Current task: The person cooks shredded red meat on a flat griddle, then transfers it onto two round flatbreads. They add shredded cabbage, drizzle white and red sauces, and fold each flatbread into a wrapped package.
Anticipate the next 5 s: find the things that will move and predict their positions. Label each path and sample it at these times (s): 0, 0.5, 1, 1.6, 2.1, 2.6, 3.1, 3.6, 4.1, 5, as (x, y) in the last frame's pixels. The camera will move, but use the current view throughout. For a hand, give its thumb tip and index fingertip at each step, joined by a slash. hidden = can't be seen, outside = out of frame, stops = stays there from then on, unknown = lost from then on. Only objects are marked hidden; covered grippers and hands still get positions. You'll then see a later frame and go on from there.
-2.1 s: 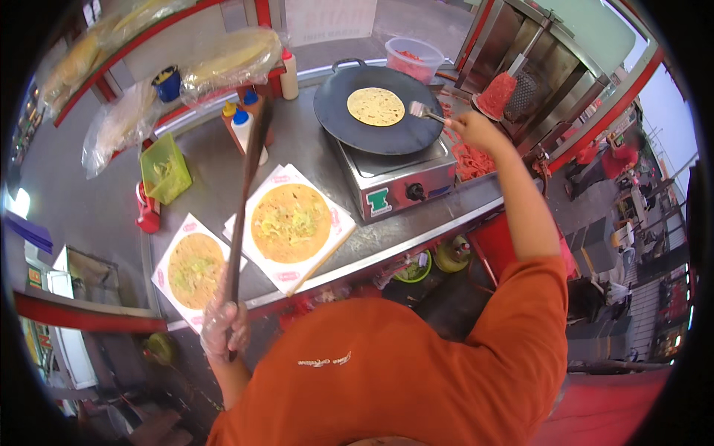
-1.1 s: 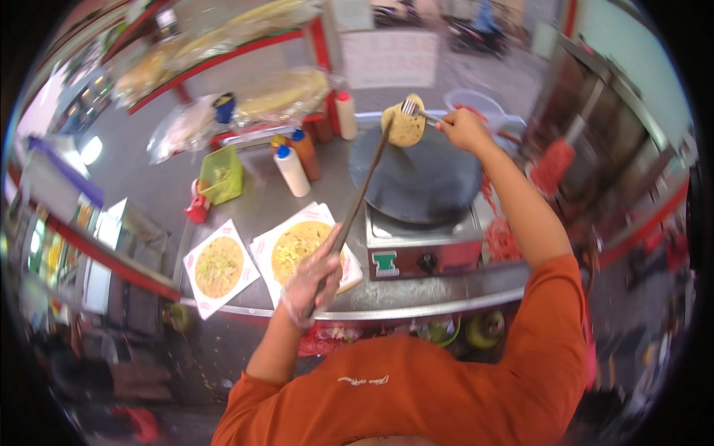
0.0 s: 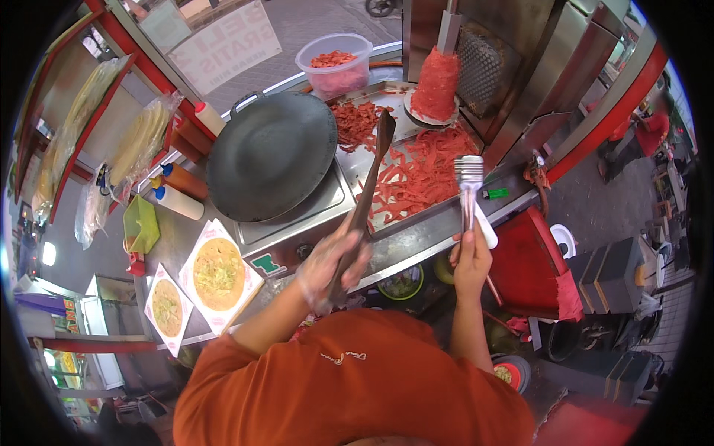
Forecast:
long dark wooden spatula: (364, 203) (384, 64) stops
metal serving tongs: (469, 195) (420, 155) (374, 118) (370, 109) (227, 212) (260, 285) (254, 281) (263, 192) (223, 286) (234, 275)
bunch of shredded red meat: (355, 123) (355, 123) (355, 123) (357, 113) (206, 220) (223, 288) stops
left hand: (356, 232)/(364, 210) (388, 299)/(403, 278) (318, 332)/(318, 316) (217, 338)/(224, 327) (230, 300)/(201, 278) (228, 299)/(215, 284) (203, 295)/(199, 290) (222, 318)/(220, 314) (217, 301)/(214, 293) (208, 294)/(207, 289)
right hand: (471, 231)/(471, 212) (431, 183)/(430, 162) (375, 132)/(371, 121) (384, 124)/(380, 111) (253, 238)/(244, 218) (276, 298)/(267, 282) (270, 301)/(264, 283) (271, 212)/(286, 191) (241, 299)/(237, 281) (250, 292)/(248, 276)

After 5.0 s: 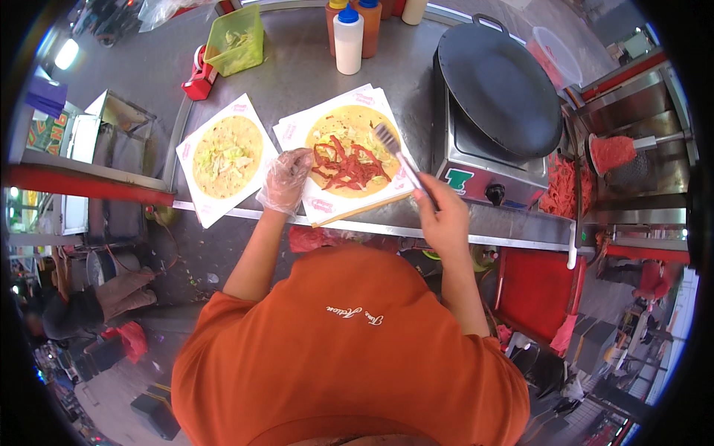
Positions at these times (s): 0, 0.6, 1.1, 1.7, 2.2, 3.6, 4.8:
metal serving tongs: (404, 164) (566, 146) (553, 121) (537, 97) (570, 113) (259, 178) (561, 146)
bunch of shredded red meat: hidden hidden (542, 114) (544, 96) (573, 96) (212, 185) hidden
left hand: (309, 161)/(307, 154) (302, 151)/(296, 140) (414, 216)/(408, 209) (441, 229)/(442, 222) (382, 238)/(376, 229) (213, 180)/(208, 169) (285, 147)/(281, 133)
right hand: (418, 193)/(425, 176) (561, 155)/(563, 148) (547, 143)/(546, 135) (530, 113)/(529, 102) (569, 122)/(571, 113) (273, 195)/(270, 172) (557, 159)/(556, 150)

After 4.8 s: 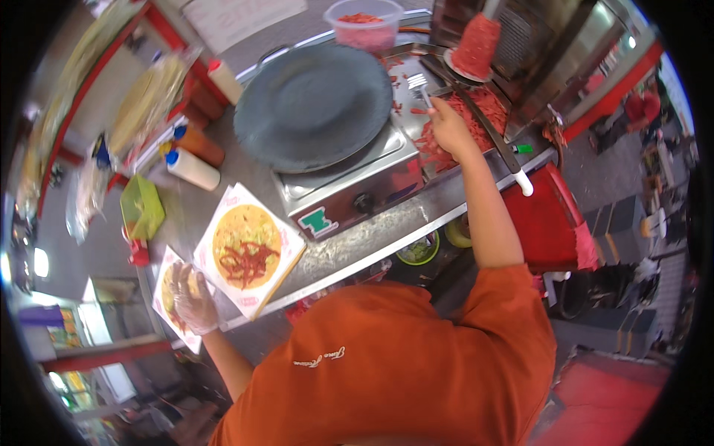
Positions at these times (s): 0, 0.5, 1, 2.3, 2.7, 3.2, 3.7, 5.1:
metal serving tongs: (425, 96) (396, 68) (427, 67) (287, 246) (289, 244) (282, 228) (283, 260) (298, 241)
left hand: (197, 276)/(188, 268) (227, 254)/(222, 244) (208, 299)/(201, 293) (228, 263)/(224, 255) (164, 289)/(159, 282) (160, 306)/(160, 301) (195, 286)/(189, 282) (204, 269)/(201, 266)
right hand: (429, 112)/(426, 103) (396, 87)/(392, 79) (424, 81)/(419, 73) (307, 262)/(297, 244) (308, 260)/(298, 242) (302, 250)/(295, 233) (297, 277)/(293, 256) (314, 260)/(311, 241)

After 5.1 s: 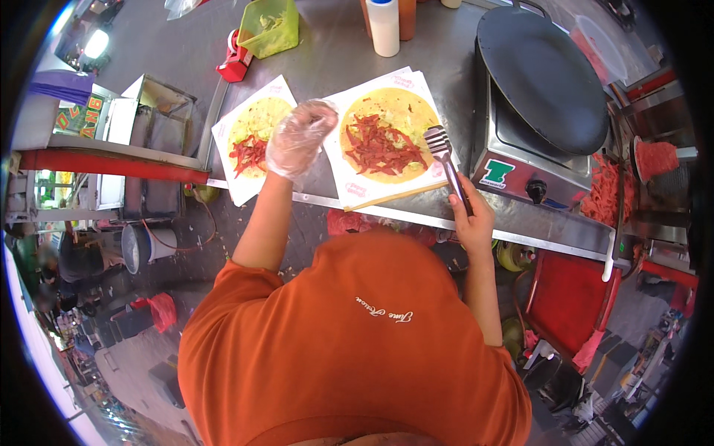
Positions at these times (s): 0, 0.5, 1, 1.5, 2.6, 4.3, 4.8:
metal serving tongs: (450, 167) (387, 146) (422, 171) (422, 169) (417, 187) (425, 185) (398, 166)
left hand: (335, 122)/(332, 116) (304, 236)/(301, 228) (363, 161)/(358, 148) (369, 139)/(367, 132) (366, 149)/(361, 138) (217, 123)/(219, 119) (253, 151)/(250, 146)
right hand: (453, 196)/(461, 177) (400, 170)/(407, 146) (432, 199)/(436, 175) (433, 197)/(439, 174) (435, 213)/(441, 188) (432, 214)/(441, 190) (406, 197)/(413, 172)

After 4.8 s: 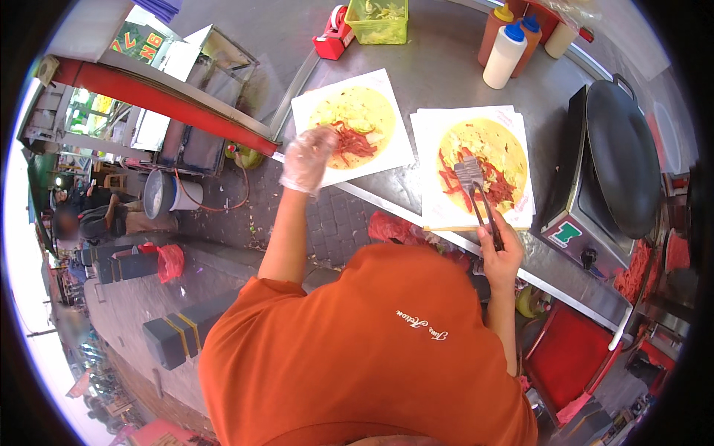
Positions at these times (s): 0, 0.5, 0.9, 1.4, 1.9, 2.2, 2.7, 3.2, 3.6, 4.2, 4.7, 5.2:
metal serving tongs: (480, 198) (501, 221) (651, 241) (636, 198) (654, 203) (663, 182) (395, 156) (409, 178) (401, 165) (633, 262) hidden hidden
white sauce squeeze bottle with blue cap: (504, 57) (504, 57) (504, 57) (504, 57) (504, 57) (504, 57) (504, 57) (504, 57) (504, 57) (504, 57) (497, 46) (578, 216)
left hand: (335, 139)/(332, 133) (355, 143)/(351, 142) (364, 114)/(354, 101) (432, 174)/(427, 157) (405, 227)/(401, 209) (315, 181)/(310, 173) (353, 165)/(343, 151) (324, 144)/(320, 134) (363, 156)/(354, 145) (353, 131)/(337, 113) (521, 49)/(479, 19) (349, 275)/(413, 244)
right hand: (479, 231)/(492, 209) (504, 253)/(513, 229) (644, 257)/(639, 251) (630, 210)/(630, 212) (642, 210)/(644, 210) (658, 209)/(661, 198) (401, 179)/(405, 170) (410, 202)/(421, 182) (414, 196)/(418, 176) (630, 259)/(634, 259) (601, 237)/(601, 228) (608, 229)/(614, 190)

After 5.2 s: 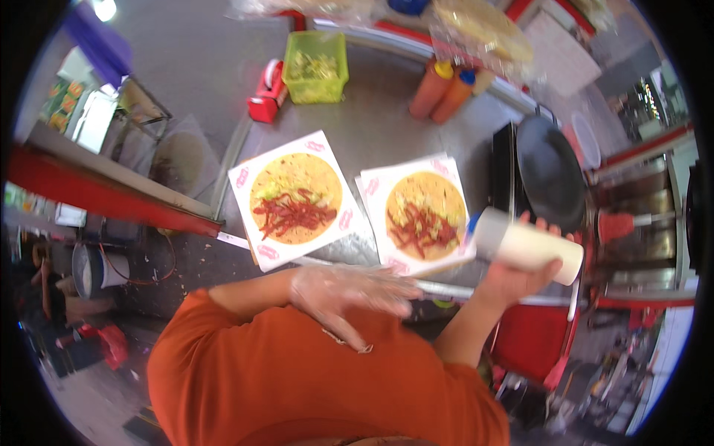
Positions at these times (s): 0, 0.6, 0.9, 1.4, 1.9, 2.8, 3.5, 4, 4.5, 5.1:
white sauce squeeze bottle with blue cap: (527, 246) (506, 227) (509, 232) (501, 222) (472, 212) (380, 145) (353, 145) (302, 164) (294, 171) (404, 146)
left hand: (356, 351)/(411, 312) (306, 285)/(305, 278) (283, 278)/(280, 274) (270, 274)/(274, 276) (267, 283)/(269, 288) (290, 276)/(286, 277) (258, 313)/(254, 315) (253, 311)/(256, 315) (249, 307)/(249, 309) (315, 300)/(332, 293)
right hand: (556, 255)/(555, 222) (513, 215)/(526, 206) (514, 219)/(532, 209) (507, 207)/(524, 198) (474, 196)/(491, 186) (378, 133)/(395, 121) (342, 132)/(363, 112) (285, 152)/(301, 132) (275, 166)/(287, 142) (400, 133)/(417, 121)

